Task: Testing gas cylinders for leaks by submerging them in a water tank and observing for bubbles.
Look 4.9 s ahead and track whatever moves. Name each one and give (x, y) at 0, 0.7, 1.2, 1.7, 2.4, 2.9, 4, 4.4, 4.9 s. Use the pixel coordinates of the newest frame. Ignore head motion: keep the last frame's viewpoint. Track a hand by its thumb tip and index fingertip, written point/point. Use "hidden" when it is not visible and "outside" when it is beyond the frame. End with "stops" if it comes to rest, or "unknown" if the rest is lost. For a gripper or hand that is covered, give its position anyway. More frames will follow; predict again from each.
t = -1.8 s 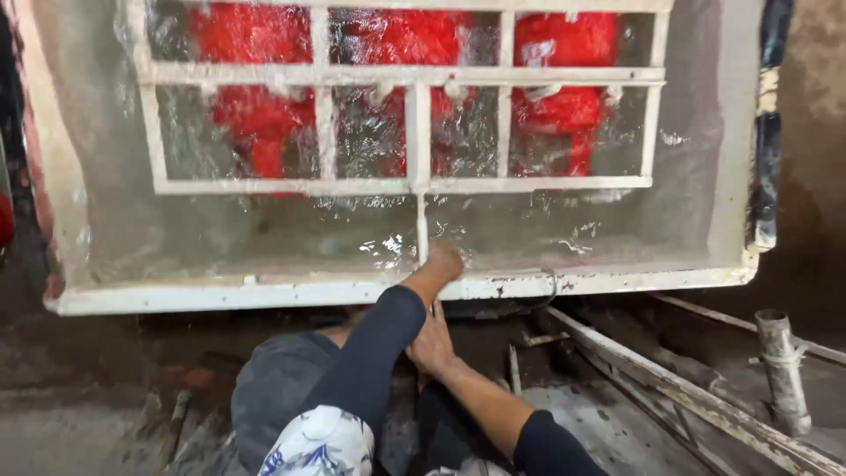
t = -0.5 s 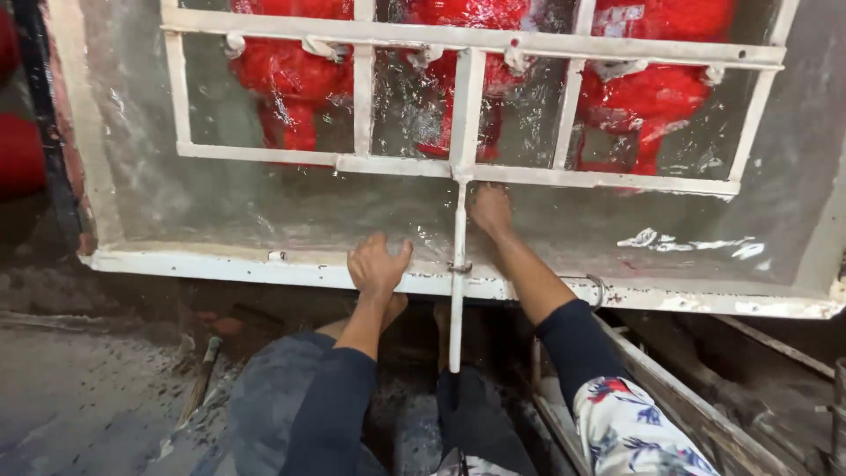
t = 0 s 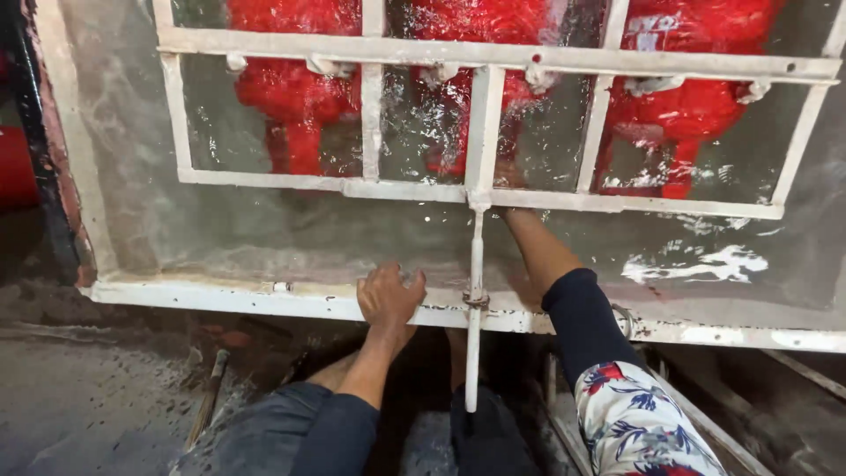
red gas cylinder: (478, 40) (493, 20) (480, 37) (469, 40) (487, 18) stops
right hand: (463, 188)/(472, 166) (510, 226)/(518, 206) (509, 276)/(513, 258) (433, 212)/(436, 202) (533, 251)/(521, 260) outside (531, 288)/(541, 299) stops

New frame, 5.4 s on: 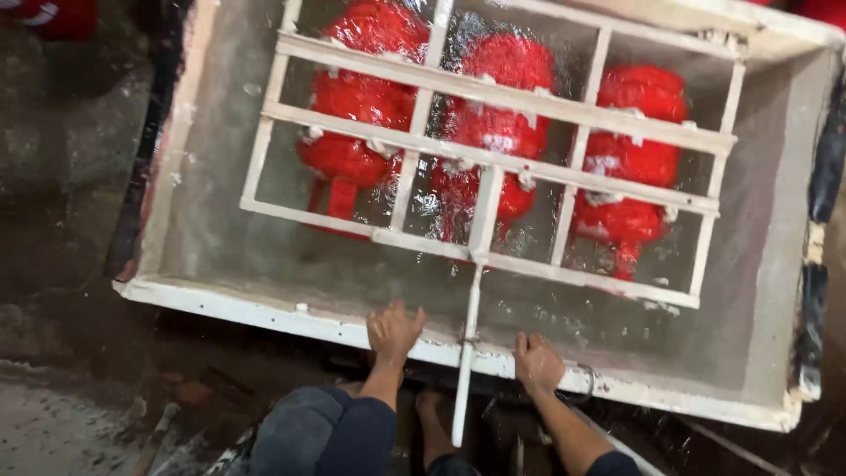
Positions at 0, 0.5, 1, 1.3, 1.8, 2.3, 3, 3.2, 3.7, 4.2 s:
left hand: (420, 310)/(401, 309) (424, 312)/(407, 316) (432, 326)/(414, 325) (433, 325)/(414, 324) (420, 319)/(399, 320) (421, 314)/(402, 316) (422, 314)/(402, 316) (421, 313)/(401, 315) stops

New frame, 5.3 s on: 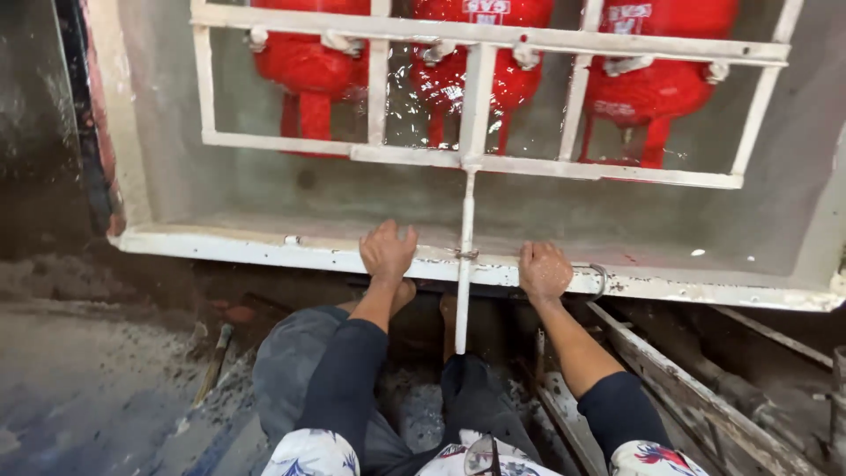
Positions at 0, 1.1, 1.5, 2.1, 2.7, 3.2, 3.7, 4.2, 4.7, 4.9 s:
metal rod with hooked end: (600, 282) (579, 287) (689, 284) (746, 225) (805, 165) (539, 131) (659, 128) (753, 170) (669, 172) (657, 171)
left hand: (413, 229)/(397, 234) (377, 240)/(387, 262) (373, 242)/(392, 268) (368, 244)/(381, 270) (366, 246)/(384, 270) (355, 247)/(376, 276) (361, 246)/(379, 272) (367, 248)/(392, 270) stops
right hand: (528, 244)/(534, 255) (557, 295)/(563, 290) (670, 279)/(655, 284) unknown

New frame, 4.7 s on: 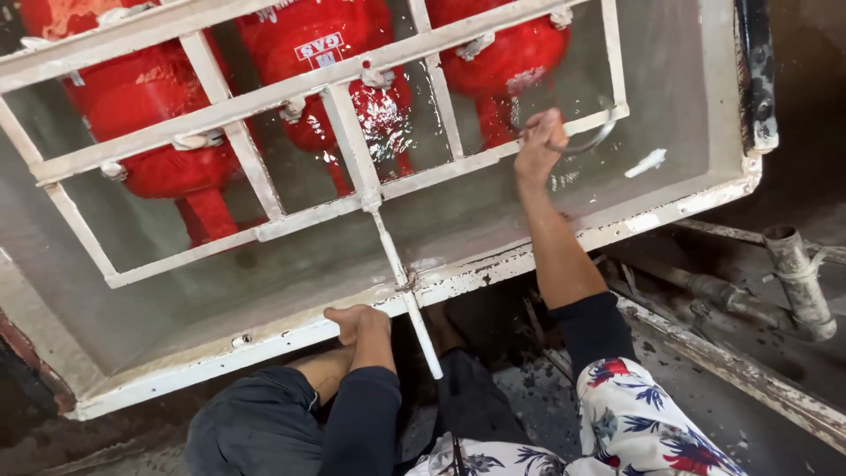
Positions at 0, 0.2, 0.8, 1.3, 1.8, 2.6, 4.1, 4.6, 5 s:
metal rod with hooked end: (571, 145) (560, 149) (617, 174) (554, 184) (482, 169) (327, 138) (63, 301) (239, 199) (118, 277)
left hand: (322, 311)/(357, 321) (323, 311)/(358, 320) (332, 299)/(362, 314) (331, 303)/(359, 317) (324, 304)/(341, 311) (220, 338)/(262, 339) (231, 352)/(268, 353) (230, 345)/(267, 355) (247, 337)/(281, 329)
right hand: (557, 113)/(532, 126) (547, 115)/(524, 130) (720, 170)/(675, 174) (741, 186)/(691, 216) (667, 144)/(628, 157) (376, 79)/(357, 105) (80, 285)/(88, 283) (233, 177)/(220, 194) (83, 275)/(101, 281)

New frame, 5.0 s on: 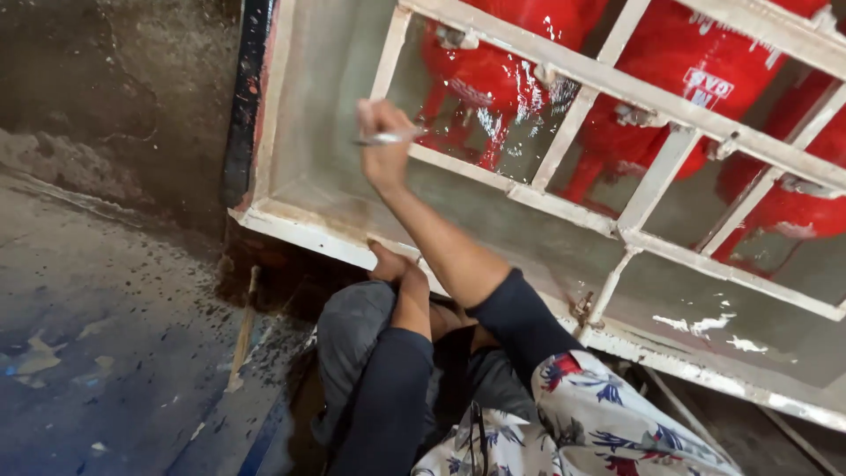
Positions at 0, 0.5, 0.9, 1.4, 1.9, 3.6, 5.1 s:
metal rod with hooked end: (386, 138) (405, 141) (675, 233) (641, 214) (570, 199) hidden hidden
left hand: (369, 244)/(387, 255) (370, 245)/(386, 262) (368, 246)/(380, 271) (368, 247)/(382, 269) (367, 245)/(382, 270) (359, 238)/(370, 267) (361, 244)/(373, 272)
right hand: (365, 113)/(369, 128) (409, 142)/(405, 144) (793, 254)/(703, 250) (670, 200)/(630, 195) (571, 163)/(540, 172) unknown

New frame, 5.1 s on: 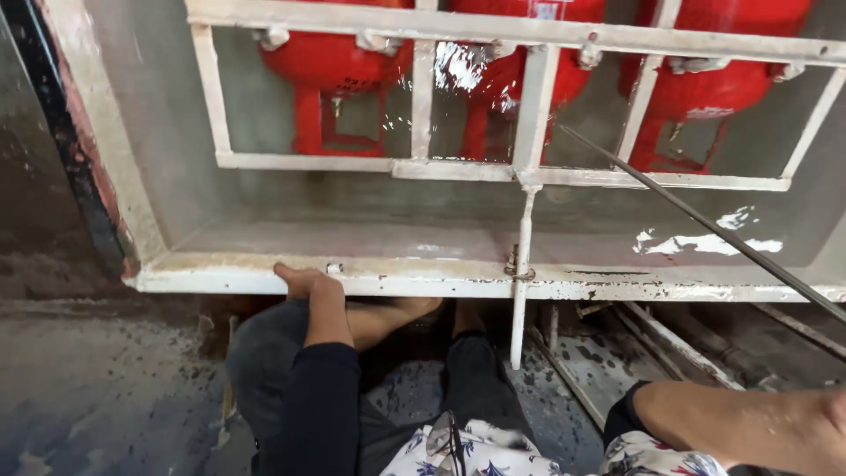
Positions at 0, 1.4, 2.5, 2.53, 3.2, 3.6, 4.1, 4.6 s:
metal rod with hooked end: hidden (375, 176) (709, 175) (701, 171) (572, 109) (716, 194) (629, 163) (637, 190)
left hand: (272, 266)/(303, 286) (262, 262)/(290, 293) (252, 263)/(286, 279) (252, 262)/(285, 282) (252, 259)/(287, 273) (262, 262)/(294, 274) (260, 257)/(286, 279) (256, 255)/(291, 272)

